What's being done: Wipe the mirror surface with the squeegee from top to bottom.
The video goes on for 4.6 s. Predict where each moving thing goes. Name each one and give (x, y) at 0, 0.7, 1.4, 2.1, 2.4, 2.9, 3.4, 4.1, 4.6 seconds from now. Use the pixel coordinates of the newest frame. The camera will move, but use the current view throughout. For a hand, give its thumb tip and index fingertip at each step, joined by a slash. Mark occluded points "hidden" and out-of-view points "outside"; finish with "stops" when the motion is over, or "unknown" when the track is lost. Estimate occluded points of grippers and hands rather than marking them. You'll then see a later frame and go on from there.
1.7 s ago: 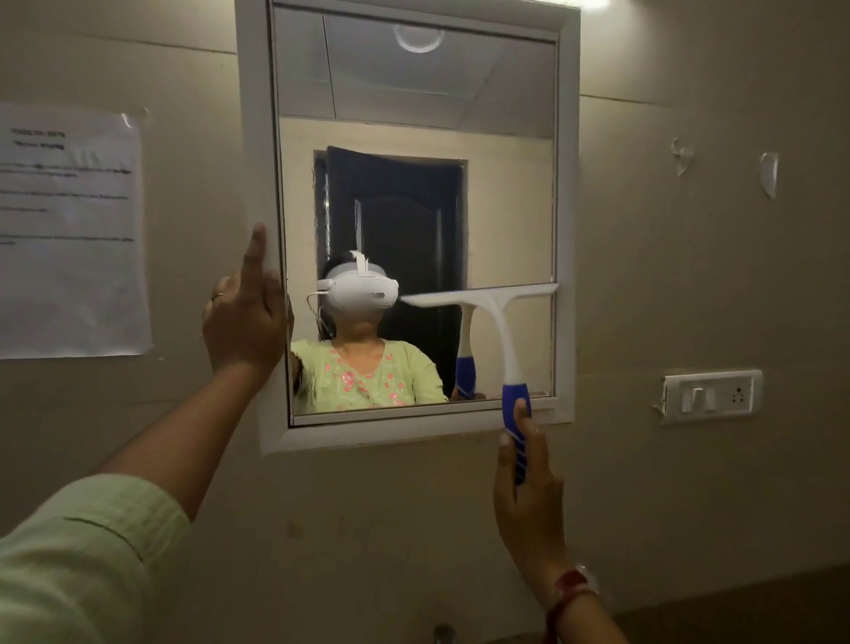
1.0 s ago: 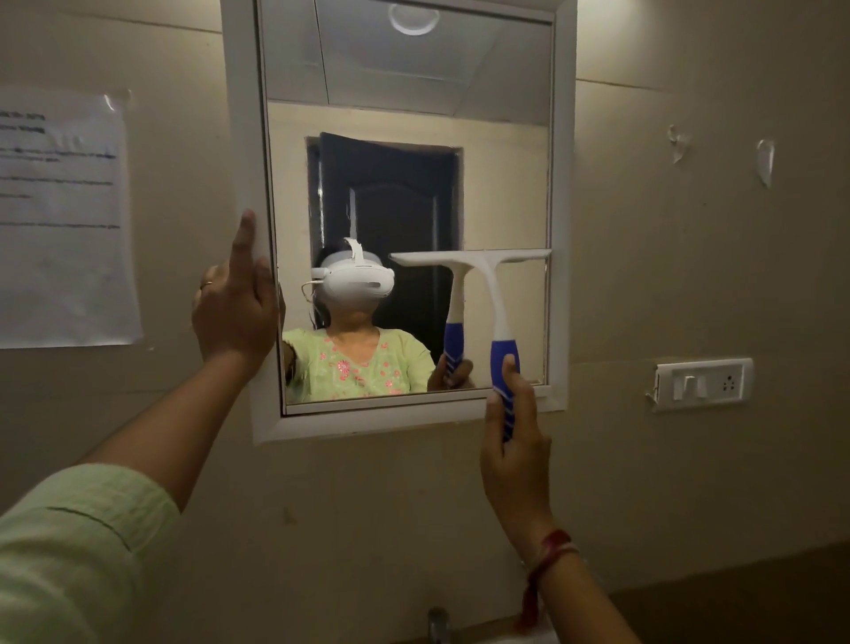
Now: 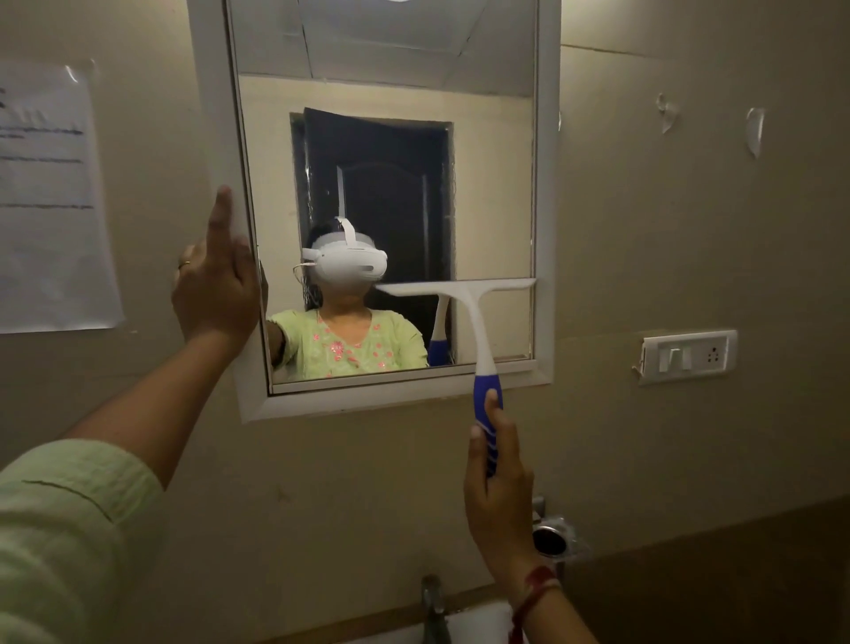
white squeegee with blue handle: (486, 369) (489, 446) (488, 427) (484, 451) (475, 443) (385, 265) (362, 107) (332, 11) (332, 24)
right hand: (471, 437)/(482, 396) (465, 516)/(481, 472) (466, 496)/(487, 449) (465, 529)/(482, 474) (452, 523)/(467, 473) (381, 340)/(397, 284) (359, 178)/(377, 122) (330, 86)/(347, 40) (324, 102)/(343, 55)

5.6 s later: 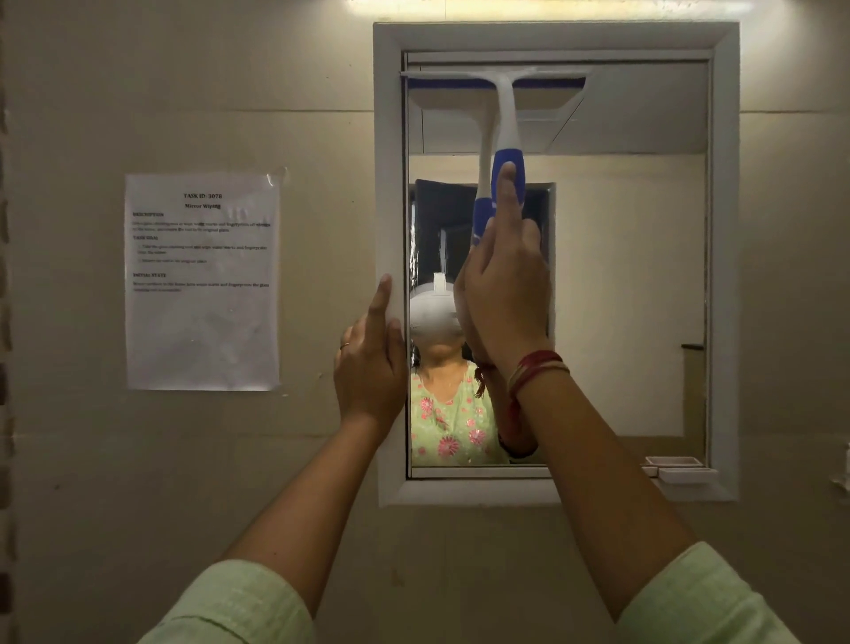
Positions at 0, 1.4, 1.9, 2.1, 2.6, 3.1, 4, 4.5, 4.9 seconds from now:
white squeegee with blue handle: (509, 153) (515, 325) (517, 386) (518, 411) (522, 461) (527, 552) (538, 605) (634, 387) (648, 183)
left hand: (396, 318)/(384, 278) (388, 320)/(382, 280) (380, 322)/(376, 283) (381, 322)/(380, 282) (378, 325)/(377, 285) (378, 323)/(375, 284) (379, 320)/(378, 278) (377, 318)/(377, 279) (395, 248)/(390, 212)
right hand: (483, 224)/(519, 166) (485, 408)/(522, 349) (490, 475)/(520, 414) (491, 498)/(523, 438) (496, 556)/(528, 487) outside/(536, 586) outside (634, 473)/(670, 407) (633, 250)/(668, 193)

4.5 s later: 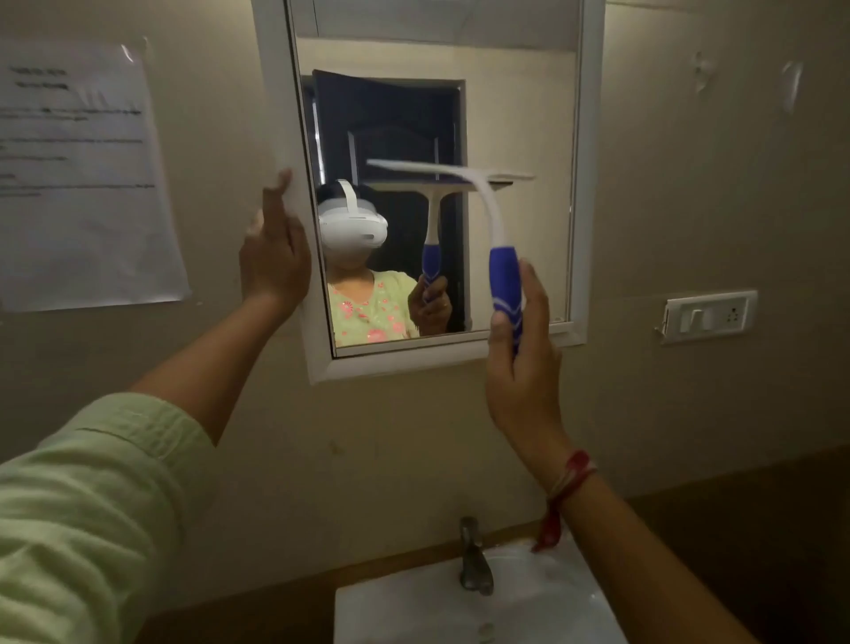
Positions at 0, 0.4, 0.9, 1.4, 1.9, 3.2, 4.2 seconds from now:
white squeegee with blue handle: (502, 248) (515, 69) (494, 4) outside (499, 43) (500, 235) (505, 361)
left hand: (284, 213)/(279, 172) (294, 138)/(282, 97) (294, 146)/(280, 103) (292, 149)/(280, 106) (287, 153)/(277, 107) (287, 164)/(273, 120) (289, 165)/(273, 120)
right hand: (501, 312)/(526, 261) (504, 134)/(532, 80) (481, 71)/(510, 14) (479, 64)/(513, 5) (481, 107)/(516, 49) (484, 299)/(510, 250) (490, 424)/(510, 375)

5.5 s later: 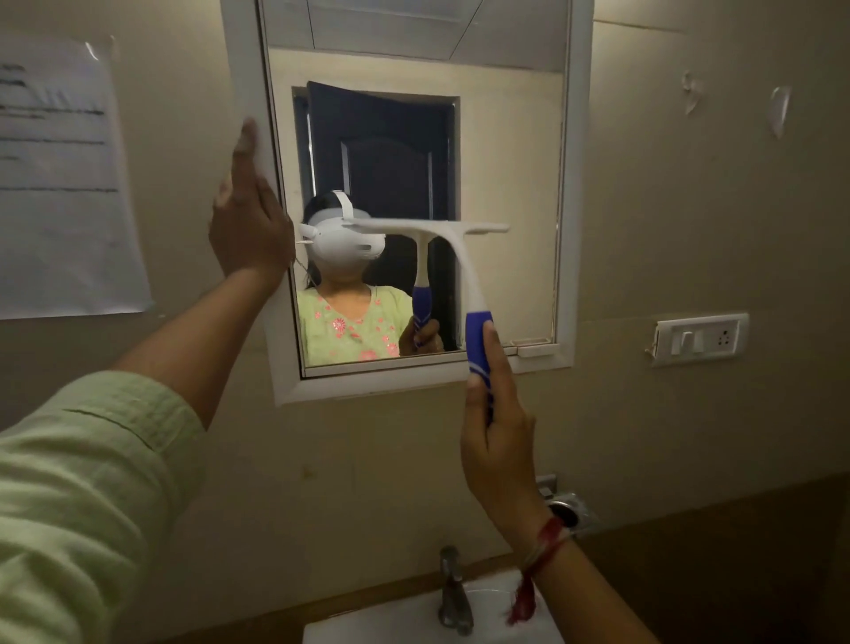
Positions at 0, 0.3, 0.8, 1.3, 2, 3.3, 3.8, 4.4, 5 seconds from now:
white squeegee with blue handle: (478, 313) (500, 159) (513, 31) (519, 29) (525, 95) (527, 262) (528, 315) (526, 368) (522, 423)
right hand: (469, 381)/(492, 329) (495, 229)/(514, 176) (500, 96)/(533, 41) (504, 92)/(538, 41) (504, 158)/(540, 108) (508, 324)/(540, 276) (509, 377)/(535, 330) (508, 431)/(534, 384) (502, 490)/(539, 442)

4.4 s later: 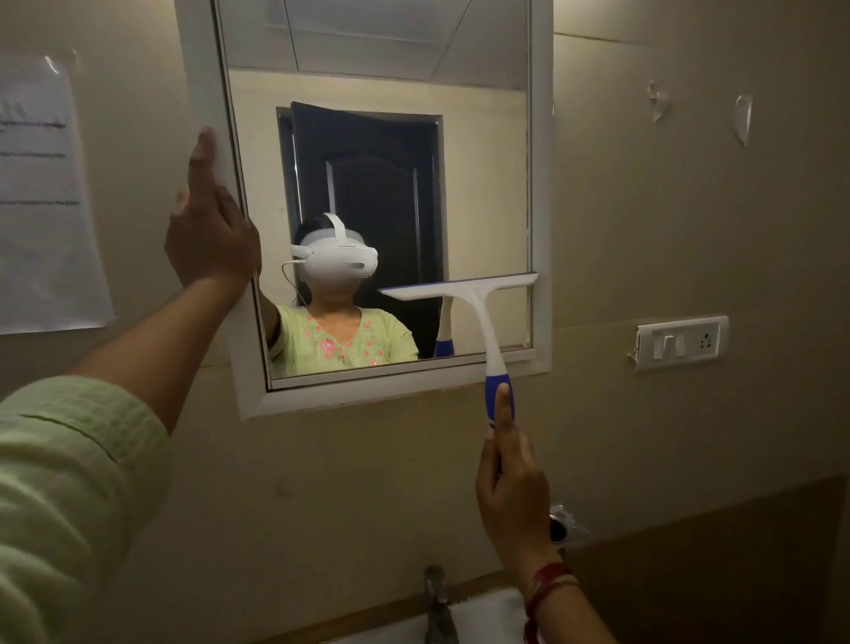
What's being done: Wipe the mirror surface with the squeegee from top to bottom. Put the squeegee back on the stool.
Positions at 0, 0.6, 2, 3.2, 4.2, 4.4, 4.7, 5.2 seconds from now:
white squeegee with blue handle: (497, 372) (497, 430) (496, 444) (415, 471) outside outside outside outside
left hand: (212, 180)/(196, 130) (211, 184)/(194, 130) (212, 184)/(195, 132) (212, 183)/(200, 131) outside outside outside outside
right hand: (482, 438)/(505, 388) (478, 502)/(513, 449) (491, 525)/(511, 462) (414, 560)/(424, 499) outside outside outside outside

